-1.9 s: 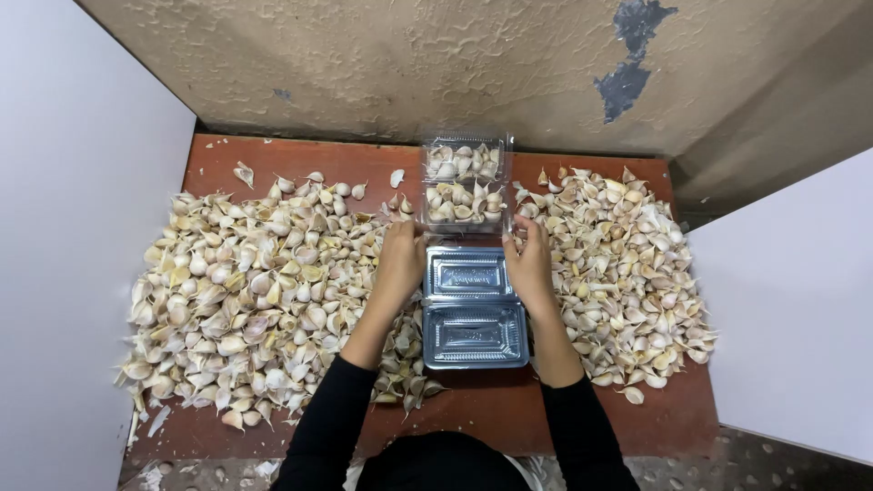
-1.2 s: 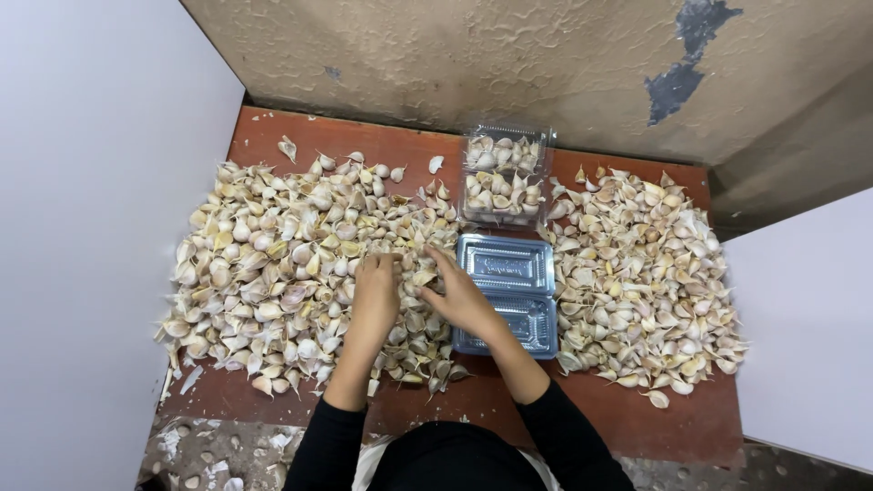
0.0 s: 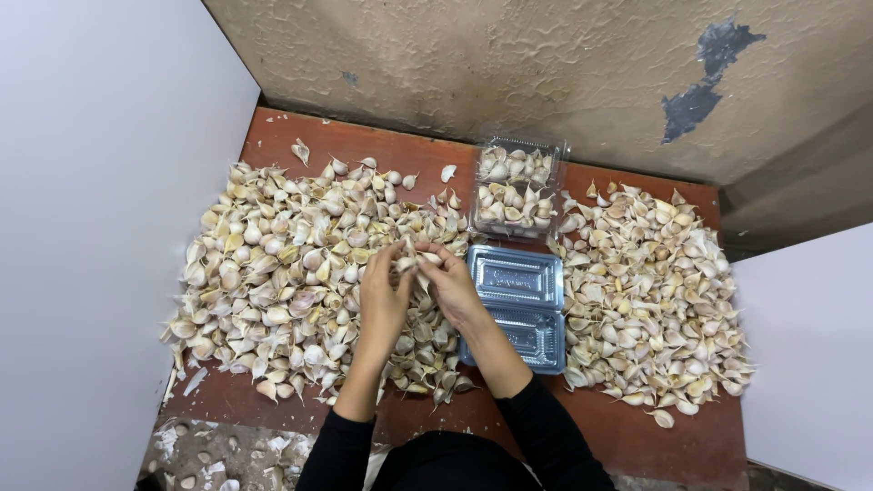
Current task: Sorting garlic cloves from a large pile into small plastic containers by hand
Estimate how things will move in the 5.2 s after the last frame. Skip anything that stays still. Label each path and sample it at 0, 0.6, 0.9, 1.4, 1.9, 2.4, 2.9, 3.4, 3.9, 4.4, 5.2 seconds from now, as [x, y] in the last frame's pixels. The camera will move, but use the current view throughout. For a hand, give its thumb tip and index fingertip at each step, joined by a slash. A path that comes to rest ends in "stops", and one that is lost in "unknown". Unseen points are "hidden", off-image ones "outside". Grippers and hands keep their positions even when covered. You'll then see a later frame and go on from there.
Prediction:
handful of garlic cloves: [417, 261] [436, 264] [442, 269] [446, 267] [458, 266] [450, 268] [453, 275] [449, 279] [448, 291] [470, 299] [529, 315]
left hand: [414, 275]/[405, 244] [405, 263]/[402, 256] [394, 256]/[400, 251] [434, 261]/[436, 265] [409, 245]/[415, 252] [419, 264]/[426, 254] [424, 246]/[431, 248] [412, 264]/[415, 257] [434, 260]/[448, 272] [467, 271]/[479, 277] [527, 293]/[543, 299]
right hand: [418, 259]/[415, 242] [434, 258]/[426, 244] [433, 260]/[426, 255] [433, 253]/[432, 264] [449, 246]/[446, 258] [459, 246]/[433, 255] [465, 249]/[434, 260] [451, 259]/[432, 240] [463, 248]/[437, 236] [494, 271]/[488, 261] [632, 288]/[647, 278]

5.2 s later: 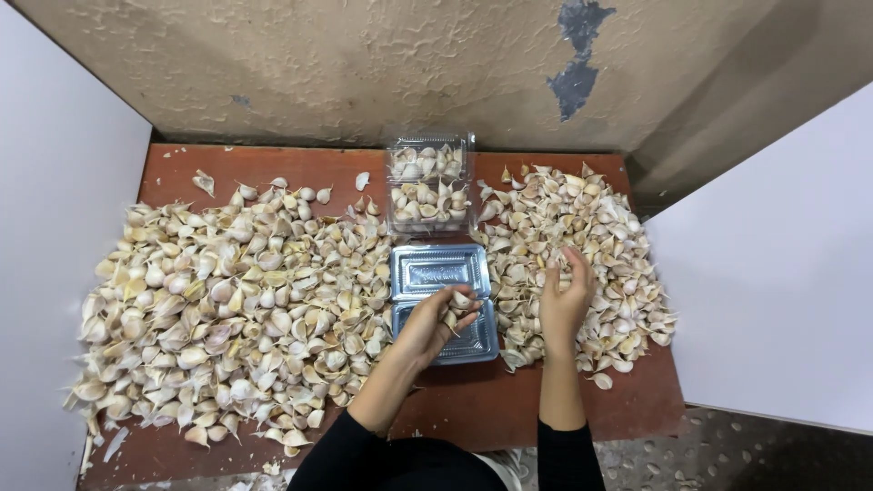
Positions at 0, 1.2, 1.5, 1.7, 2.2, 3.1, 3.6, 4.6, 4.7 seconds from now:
handful of garlic cloves: [457, 308] [446, 336] [449, 332] [464, 331] [464, 336] [478, 333] stops
left hand: [451, 286]/[469, 289] [423, 348]/[427, 331] [424, 342]/[429, 321] [443, 346]/[451, 326] [456, 346]/[460, 325] [480, 320]/[476, 299] [486, 299]/[483, 283] [490, 302]/[496, 282] [494, 300]/[501, 281]
right hand: [549, 264]/[561, 252] [460, 348]/[453, 329] [461, 341]/[449, 319] [476, 338]/[464, 319] [471, 340]/[463, 320] [496, 281]/[494, 241] [501, 267]/[494, 256] [519, 275]/[512, 264] [522, 269]/[520, 259]

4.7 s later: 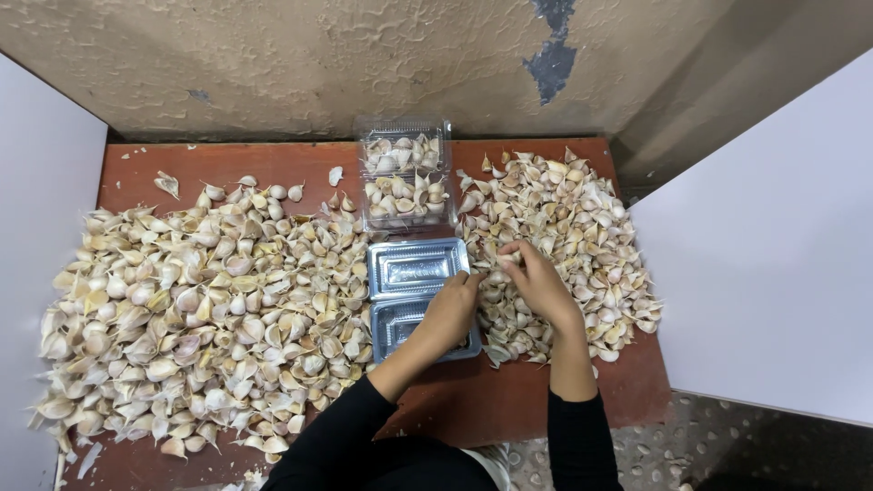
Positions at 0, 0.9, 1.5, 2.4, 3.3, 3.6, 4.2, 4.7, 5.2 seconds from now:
pinkish garlic clove: hidden [484, 270] [470, 276] [477, 284] [462, 292] [462, 290] hidden hidden hidden
white garlic clove: hidden hidden hidden hidden [489, 299] [492, 290] [471, 283] [473, 293] [431, 310]
left hand: [474, 298]/[482, 278] [491, 265]/[498, 262] [459, 270]/[473, 274] [469, 277]/[479, 270] [463, 280]/[467, 280] [461, 283]/[468, 279] [477, 280]/[482, 265] [459, 280]/[466, 277] [438, 312]/[428, 317]
right hand: [501, 267]/[500, 255] [486, 269]/[490, 271] [491, 265]/[472, 273] [506, 263]/[486, 262] [504, 322]/[482, 294] [503, 307]/[494, 290] [482, 294]/[478, 276] [479, 291]/[470, 277] [447, 322]/[439, 305]

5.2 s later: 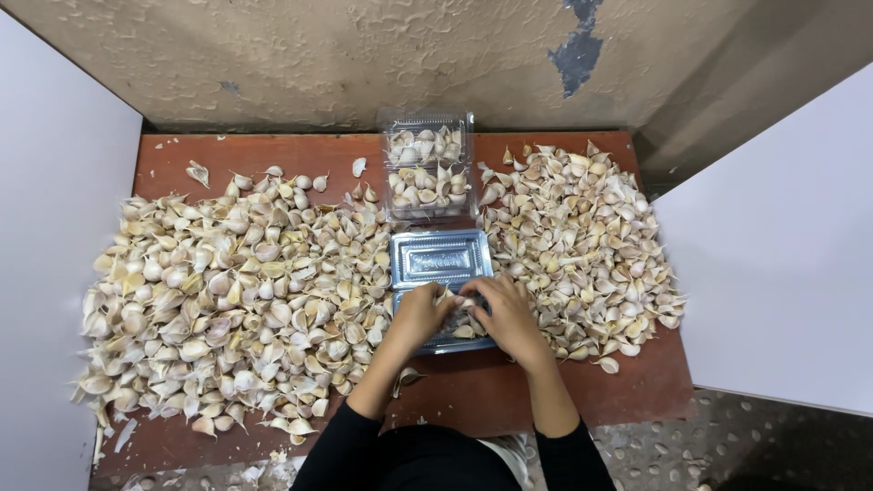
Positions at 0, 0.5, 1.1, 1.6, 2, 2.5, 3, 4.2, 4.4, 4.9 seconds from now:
left hand: [460, 301]/[449, 306] [459, 310]/[450, 309] [466, 298]/[453, 301] [458, 310]/[450, 302] [453, 311]/[449, 303] [452, 313]/[452, 303] [451, 312]/[452, 299] [446, 319]/[444, 306] stops
right hand: [469, 311]/[461, 294] [476, 310]/[465, 302] [466, 298]/[457, 287] [473, 306]/[458, 285] [473, 311]/[463, 300] [465, 320]/[461, 304] [468, 317]/[463, 298] [454, 308]/[453, 305] [455, 304]/[454, 302] [449, 310]/[447, 305]

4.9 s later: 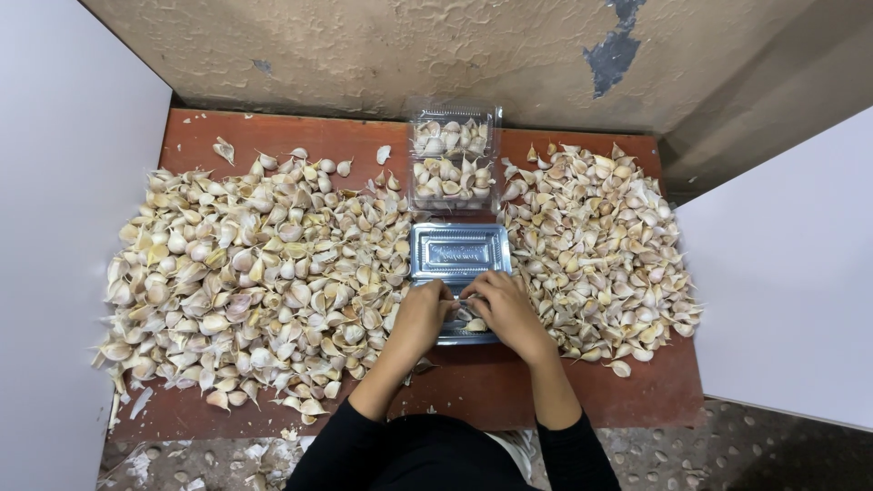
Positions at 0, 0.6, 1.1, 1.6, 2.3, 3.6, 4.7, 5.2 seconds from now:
pale garlic clove: hidden hidden hidden hidden hidden [511, 267] [452, 301] hidden
left hand: [458, 309]/[453, 307] [460, 323]/[457, 315] [463, 331]/[462, 312] [462, 329]/[457, 314] [523, 279]/[532, 262] [513, 276]/[512, 262] [447, 323]/[446, 309] [450, 321]/[452, 305]
right hand: [467, 303]/[465, 298] [470, 310]/[466, 301] [474, 309]/[469, 299] [480, 309]/[477, 302] [543, 279]/[546, 243] [549, 264]/[547, 256] [464, 303]/[456, 298] [471, 302]/[464, 296]

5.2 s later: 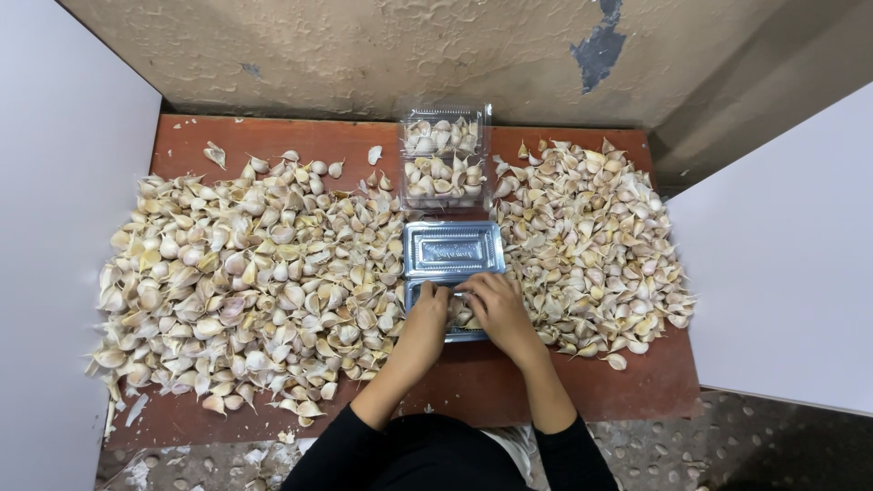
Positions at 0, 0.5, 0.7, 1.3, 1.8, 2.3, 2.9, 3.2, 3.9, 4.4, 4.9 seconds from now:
left hand: [446, 317]/[447, 301] [475, 289]/[478, 277] [501, 250]/[506, 242] [515, 240]/[513, 235] [484, 257]/[487, 256] [429, 303]/[436, 301] [429, 308]/[437, 300] [451, 307]/[444, 300] [429, 311]/[438, 302] [446, 327]/[443, 301] [452, 317]/[449, 292]
right hand: [465, 297]/[459, 291] [524, 269]/[516, 251] [534, 261]/[528, 239] [528, 257]/[527, 237] [525, 246]/[525, 240] [464, 291]/[458, 287] [468, 300]/[463, 295] [465, 305]/[462, 298] [488, 320]/[477, 293] [476, 331]/[459, 305] [481, 304]/[474, 289]

